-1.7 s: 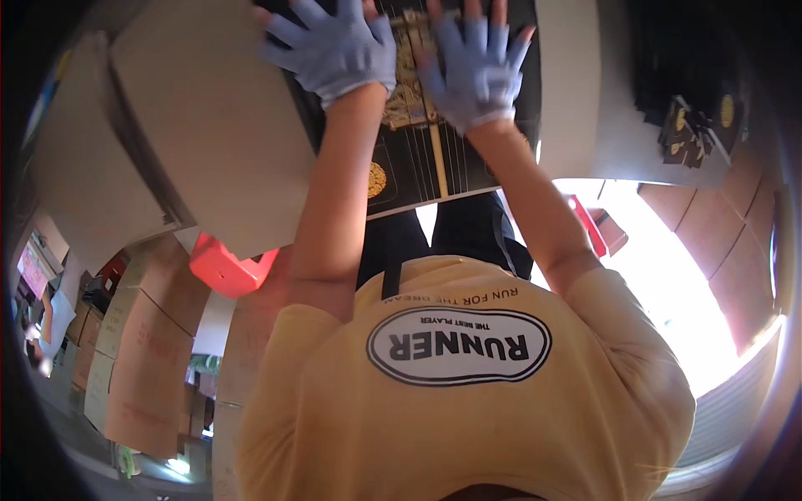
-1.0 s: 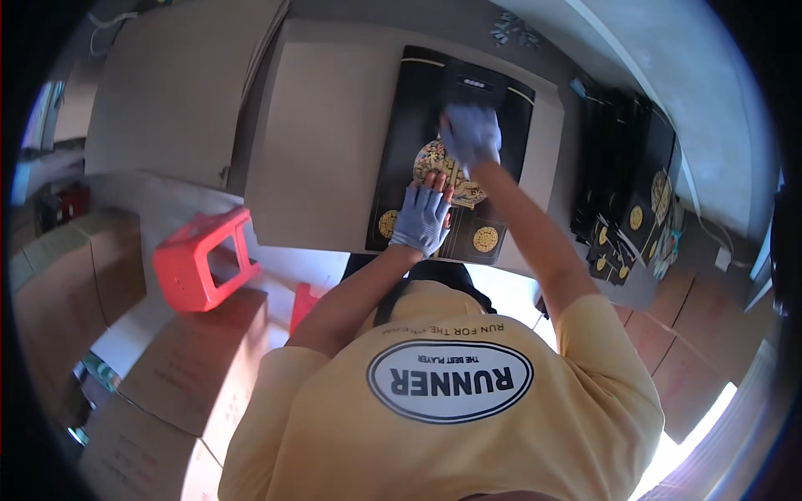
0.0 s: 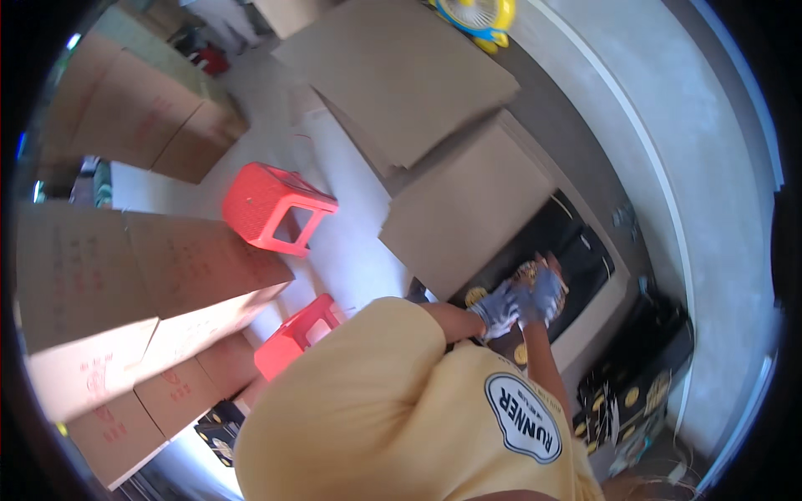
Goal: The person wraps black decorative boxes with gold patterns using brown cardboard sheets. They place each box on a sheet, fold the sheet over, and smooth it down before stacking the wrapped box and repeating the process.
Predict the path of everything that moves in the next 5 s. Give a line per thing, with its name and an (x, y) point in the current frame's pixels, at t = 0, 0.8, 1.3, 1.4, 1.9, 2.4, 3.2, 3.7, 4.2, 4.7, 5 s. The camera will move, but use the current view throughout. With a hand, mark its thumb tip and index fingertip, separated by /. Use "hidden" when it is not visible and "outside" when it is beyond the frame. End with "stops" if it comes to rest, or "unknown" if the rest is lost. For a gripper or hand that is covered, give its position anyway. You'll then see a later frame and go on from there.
black paper gift bag sheet with gold pattern: (539, 278) (539, 271) (538, 273) (539, 274) (538, 273) (526, 280) (521, 293) (528, 286) (516, 293) (514, 297) (534, 288)
left hand: (508, 330)/(519, 309) (511, 301)/(520, 292) (506, 298)/(532, 286) (505, 299)/(532, 284) (471, 322)/(519, 289) (472, 319)/(520, 291) (476, 324)/(519, 283) (480, 329)/(522, 286) unknown
right hand: (521, 275)/(539, 253) (510, 313)/(527, 295) (506, 312)/(524, 295) (508, 311)/(525, 295) (505, 315)/(523, 298) (487, 335)/(515, 310) (483, 344)/(510, 326) (550, 281)/(582, 271) (566, 233)/(589, 219) (568, 227)/(591, 217) (562, 264)/(584, 249)

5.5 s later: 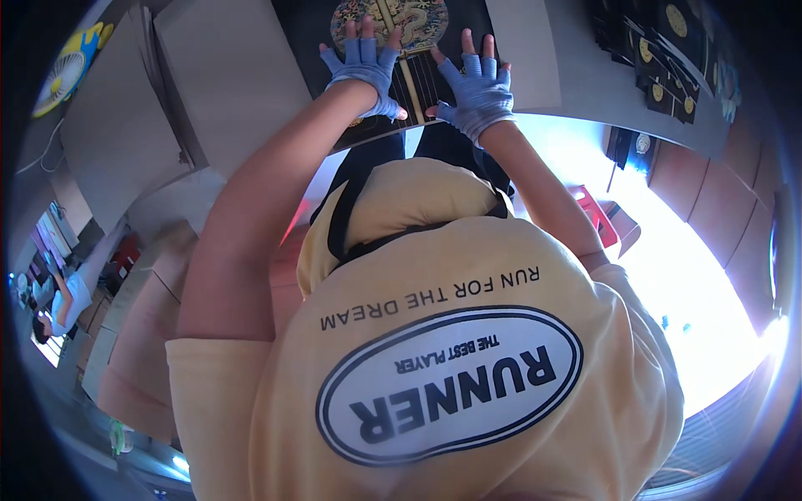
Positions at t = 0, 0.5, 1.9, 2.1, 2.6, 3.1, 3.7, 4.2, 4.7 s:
left hand: (398, 113)/(396, 30) (399, 116)/(391, 29) (409, 129)/(396, 43) (401, 123)/(390, 36) (401, 116)/(391, 30) (414, 121)/(408, 38) (628, 69)/(650, 14) (533, 84)/(496, 45) (475, 36)/(428, 22)

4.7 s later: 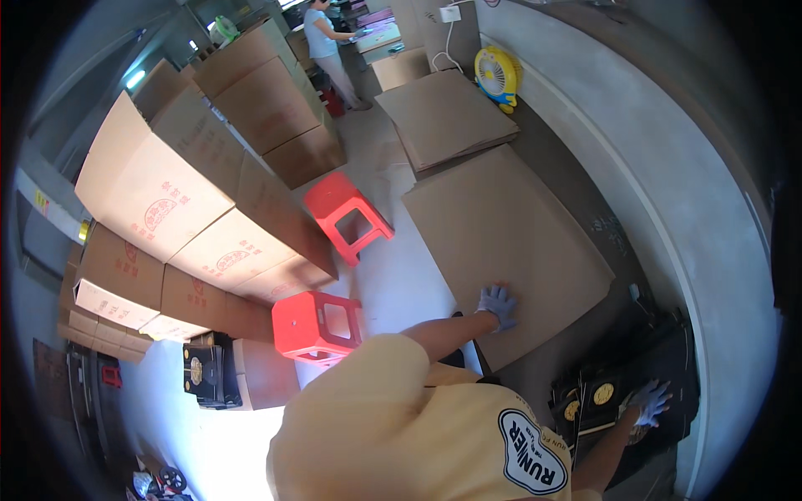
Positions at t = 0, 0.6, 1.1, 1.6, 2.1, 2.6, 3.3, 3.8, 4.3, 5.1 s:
black paper gift bag sheet with brown backing: (508, 250) (508, 250) (508, 250) (508, 250) (508, 256) (507, 259) (517, 271) (509, 270) (516, 271) (506, 272)
left hand: (515, 323)/(514, 298) (521, 309)/(516, 285) (520, 307)/(514, 284) (519, 310)/(515, 285) (523, 316)/(525, 293) (458, 248)/(471, 234) (455, 210)/(454, 195) (450, 186)/(439, 187) (507, 250)/(516, 231) (516, 240)/(523, 227)
right hand: (657, 380)/(672, 382) (653, 398)/(666, 398) (655, 391)/(668, 392) (651, 399)/(664, 399) (552, 348)/(571, 334) (553, 353)/(570, 365) (582, 359)/(584, 365) (582, 346)/(584, 347) (537, 262)/(554, 252) (519, 257)/(542, 254)

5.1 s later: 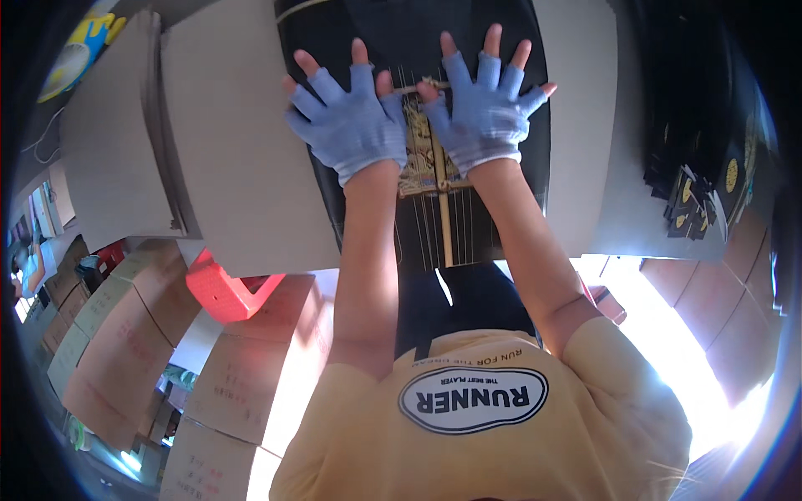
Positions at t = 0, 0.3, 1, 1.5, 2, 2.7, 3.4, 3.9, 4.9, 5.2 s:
black paper gift bag sheet with brown backing: (426, 113) (433, 123) (430, 130) (427, 109) (419, 107) (428, 102) (425, 104) (429, 126) (433, 152) (427, 116)
left hand: (383, 75)/(361, 45) (381, 78)/(350, 40) (391, 72)/(368, 36) (413, 145)/(400, 106) (439, 174)/(417, 135) (435, 174)/(424, 127) (426, 169)/(427, 128) (424, 216)/(422, 134) (423, 223)/(415, 126) (426, 214)/(429, 132)
right hand: (424, 86)/(446, 38) (430, 85)/(452, 35) (432, 145)/(439, 88) (425, 133)/(427, 84) (433, 130)/(425, 84) (437, 126)/(434, 79) (439, 138)/(438, 90) (441, 142)/(442, 99) (440, 169)/(440, 121) (439, 167)/(440, 121)

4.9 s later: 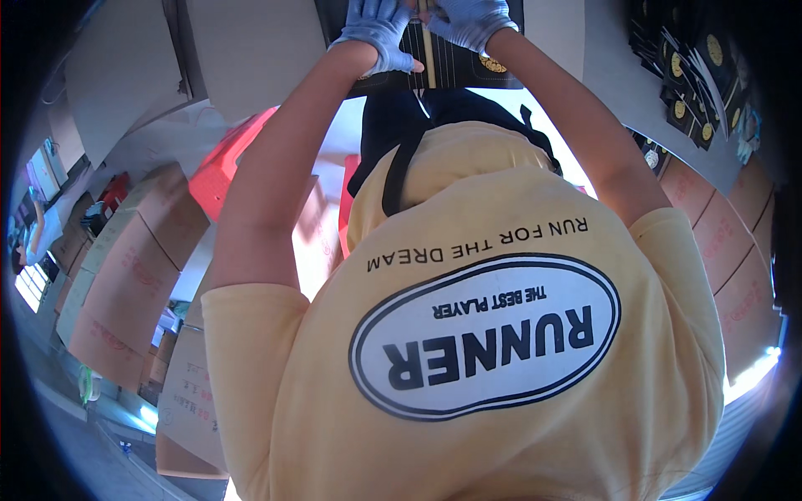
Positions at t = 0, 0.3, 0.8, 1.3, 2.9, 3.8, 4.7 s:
black paper gift bag sheet with brown backing: (421, 5) outside outside outside outside outside outside
left hand: (415, 67)/outside (419, 61)/outside (443, 34)/outside (462, 34)/outside (426, 31)/outside (420, 24)/outside (474, 37)/outside
right hand: (427, 15)/outside (427, 15)/outside (436, 6)/outside outside outside (455, 49)/(455, 6) unknown

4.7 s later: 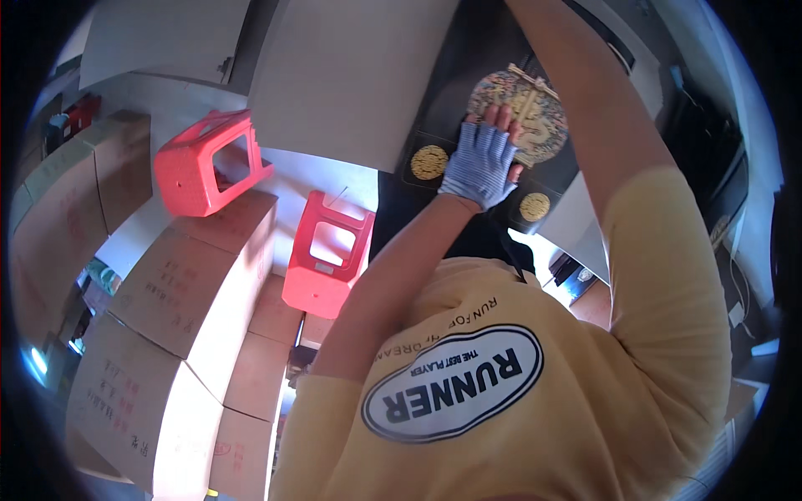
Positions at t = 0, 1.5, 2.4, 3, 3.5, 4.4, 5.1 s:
black paper gift bag sheet with brown backing: (524, 103) (513, 95) (511, 89) (492, 114) (564, 135) (700, 210) (719, 211)
left hand: (517, 171)/(512, 124) (494, 156)/(493, 114) (494, 142)/(499, 106) (458, 159)/(480, 139) (548, 198)/(557, 151) (704, 236)/(720, 225) (466, 149)/(479, 118)
right hand: outside (546, 81)/(565, 52) (481, 218)/(487, 197) (500, 211)/(496, 200) (561, 246)/(577, 219) (663, 247)/(681, 249) (604, 136)/(612, 138)

